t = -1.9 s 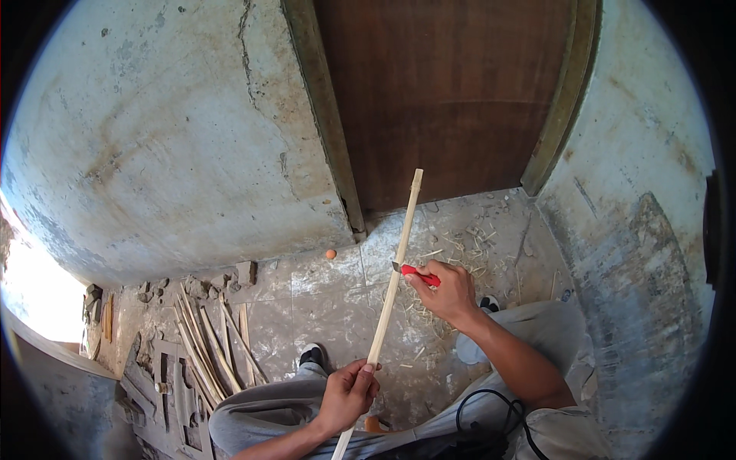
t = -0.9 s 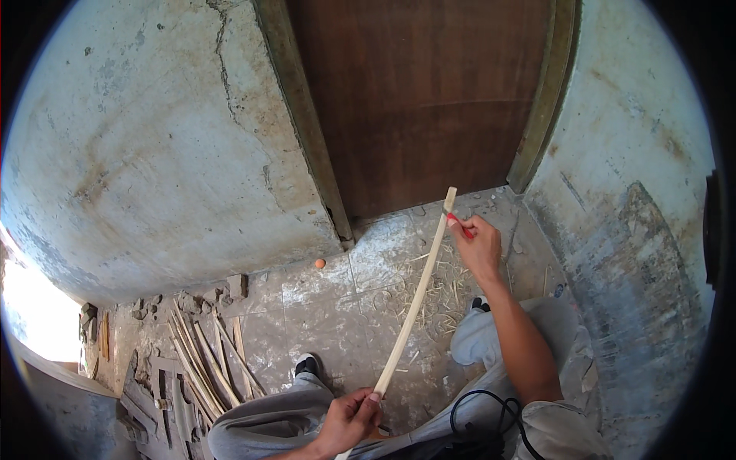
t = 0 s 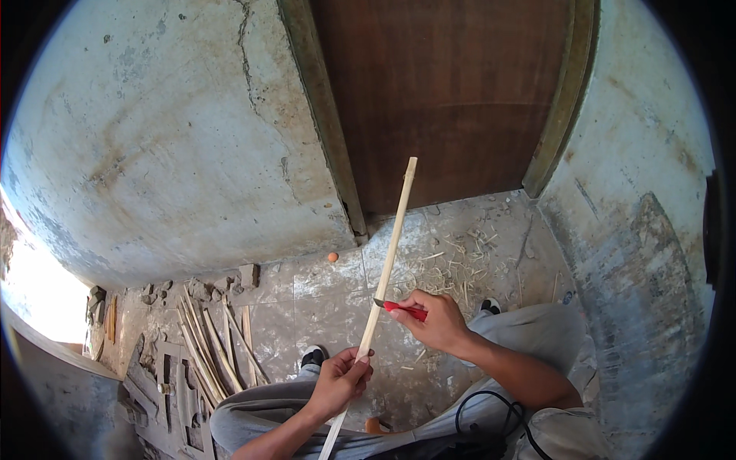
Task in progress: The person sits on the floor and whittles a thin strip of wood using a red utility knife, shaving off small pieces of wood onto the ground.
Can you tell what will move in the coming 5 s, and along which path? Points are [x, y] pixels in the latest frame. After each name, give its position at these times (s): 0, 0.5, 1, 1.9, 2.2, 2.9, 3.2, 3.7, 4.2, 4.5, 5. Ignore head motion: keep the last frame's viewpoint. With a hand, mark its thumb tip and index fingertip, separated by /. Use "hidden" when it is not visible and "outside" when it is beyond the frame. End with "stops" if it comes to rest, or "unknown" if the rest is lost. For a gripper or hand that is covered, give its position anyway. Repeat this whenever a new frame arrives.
red utility knife: [403, 309] [395, 319] [391, 328] [388, 326] [393, 313] [397, 303] [412, 280] [436, 284] [393, 320] [388, 334] [388, 332]
right hand: [395, 315]/[405, 309] [387, 327]/[397, 317] [385, 334]/[396, 327] [382, 332]/[392, 324] [385, 321]/[397, 315] [389, 308]/[403, 301] [404, 284]/[416, 281] [431, 260]/[433, 273] [387, 324]/[394, 319] [382, 341]/[393, 330] [381, 338]/[392, 330]

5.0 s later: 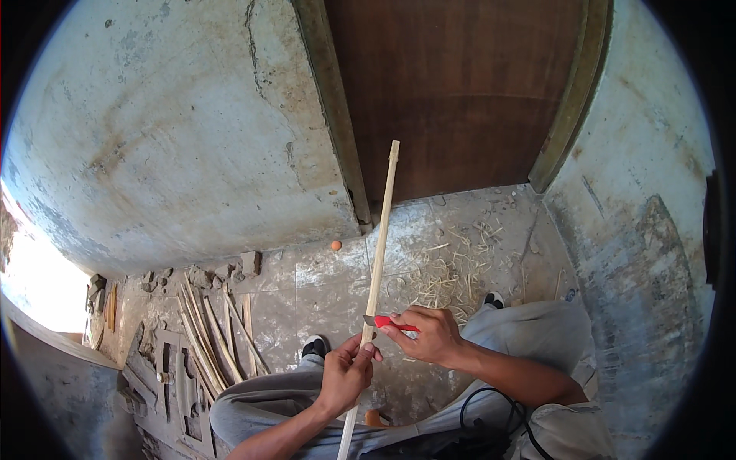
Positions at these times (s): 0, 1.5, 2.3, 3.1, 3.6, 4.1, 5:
long thin wooden strip: [373, 301] [398, 302] [426, 305] [416, 302] [415, 312] [415, 314] [409, 316]
red utility knife: [393, 324] [433, 257] [484, 218] stops
left hand: [371, 346]/[378, 338] [383, 365]/[390, 376] [388, 385]/[398, 386] [378, 371]/[389, 376] [376, 378]/[386, 371] stops
right hand: [387, 331]/[398, 322] [424, 260]/[436, 260] [476, 214]/[483, 221] [471, 217]/[479, 221] [478, 219]/[486, 222] stops

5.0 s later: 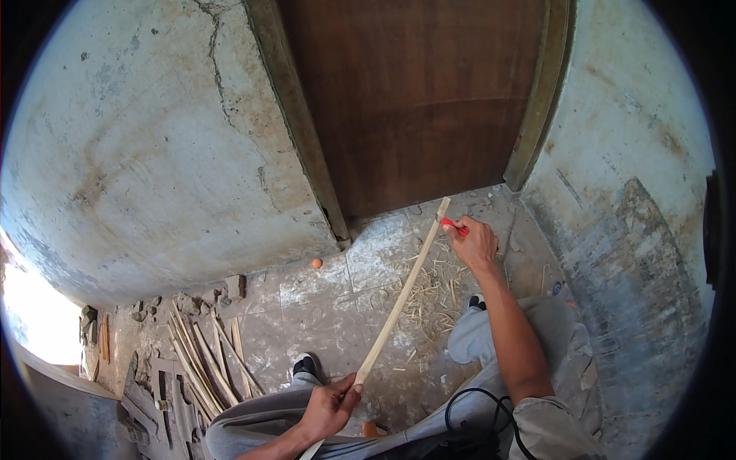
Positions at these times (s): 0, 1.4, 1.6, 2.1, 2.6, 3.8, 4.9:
long thin wooden strip: [389, 327] [389, 315] [389, 315] [374, 317] [372, 321] [394, 332] [367, 322]
red utility knife: [454, 227] [451, 233] [442, 235] [444, 239] [428, 254] [434, 258] [389, 334]
left hand: [359, 388]/[367, 381] [356, 387]/[366, 394] [358, 387]/[369, 379] [363, 384]/[371, 378] [366, 384]/[371, 377] [377, 348]/[374, 338] [363, 344]/[373, 344]
right hand: [449, 229]/[457, 228] [435, 222]/[434, 224] [426, 230]/[425, 233] [431, 238]/[427, 242] [407, 261]/[408, 262] [416, 257]/[420, 267] [389, 340]/[386, 319]

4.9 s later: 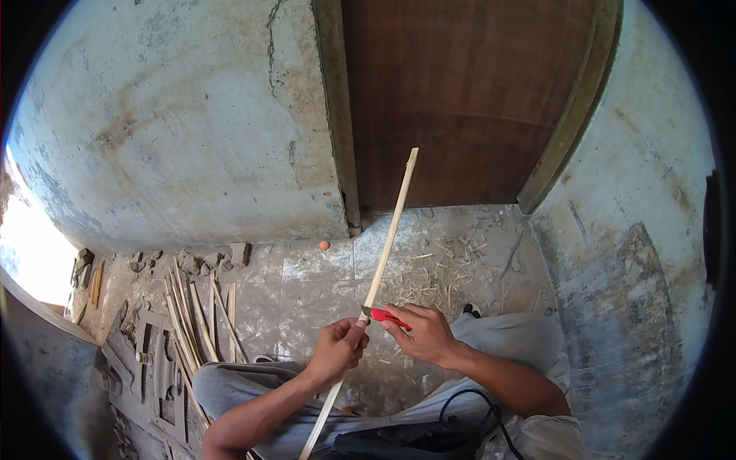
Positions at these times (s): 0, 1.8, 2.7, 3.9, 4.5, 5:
long thin wooden strip: [369, 304] [387, 302] [401, 306] [392, 299] [386, 300] [401, 301]
red utility knife: [389, 319] [424, 278] [468, 238] [458, 243] [428, 294] [428, 295]
left hand: [362, 324]/[371, 326] [369, 335]/[379, 337] [365, 348]/[376, 355] [358, 342]/[377, 348] [361, 334]/[385, 342] [372, 341]/[393, 347]
right hand: [388, 325]/[388, 304] [418, 279]/[422, 269] [464, 237]/[468, 235] [458, 242]/[454, 245] [403, 291]/[398, 286] [402, 295]/[405, 297]

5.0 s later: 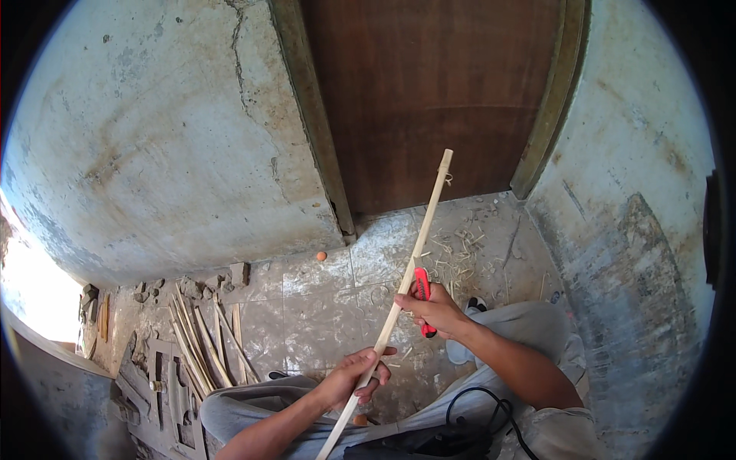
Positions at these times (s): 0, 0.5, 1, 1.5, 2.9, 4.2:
long thin wooden strip: [397, 306] [374, 309] [362, 312] [365, 312] stops
red utility knife: [424, 297] [395, 307] [394, 313] [384, 328] [391, 302] [385, 327]
left hand: [371, 349]/[395, 353] [362, 348]/[376, 351] [353, 340]/[369, 344] [355, 341]/[368, 347] [362, 351]/[370, 362] [362, 345]/[366, 347]
right hand: [398, 299]/[401, 301] [388, 313]/[392, 302] [390, 317]/[394, 313] [383, 334]/[380, 320] [391, 309]/[393, 297] [383, 332]/[382, 322]

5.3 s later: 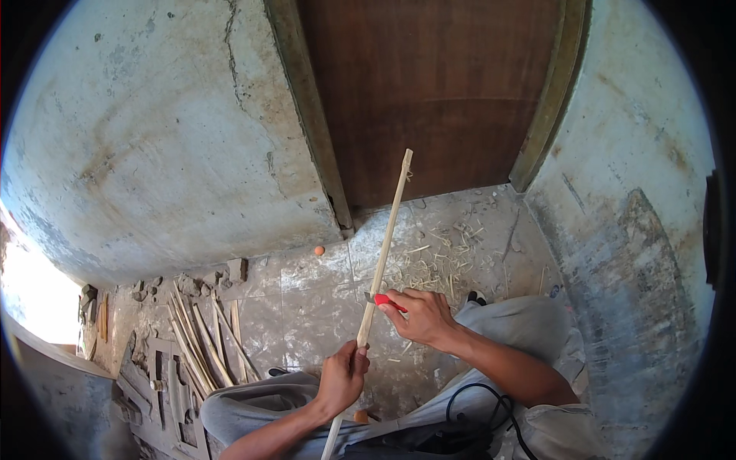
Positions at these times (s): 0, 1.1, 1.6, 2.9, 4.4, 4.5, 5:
long thin wooden strip: [371, 304] [376, 308] [380, 305] [412, 301] [367, 306] [367, 308] [382, 313]
red utility knife: [388, 302] [401, 279] [409, 268] [468, 218] [381, 322] [382, 320] [412, 274]
left hand: [365, 349]/[367, 352] [366, 357]/[369, 359] [368, 364]/[368, 365] [373, 379]/[378, 377] [355, 341]/[367, 345] [356, 342]/[368, 346] [364, 353]/[377, 360]
right hand: [386, 309]/[389, 296] [398, 282]/[400, 273] [405, 271]/[410, 261] [464, 219]/[465, 221] [381, 329]/[384, 316] [382, 327]/[385, 315] [407, 280]/[411, 271]

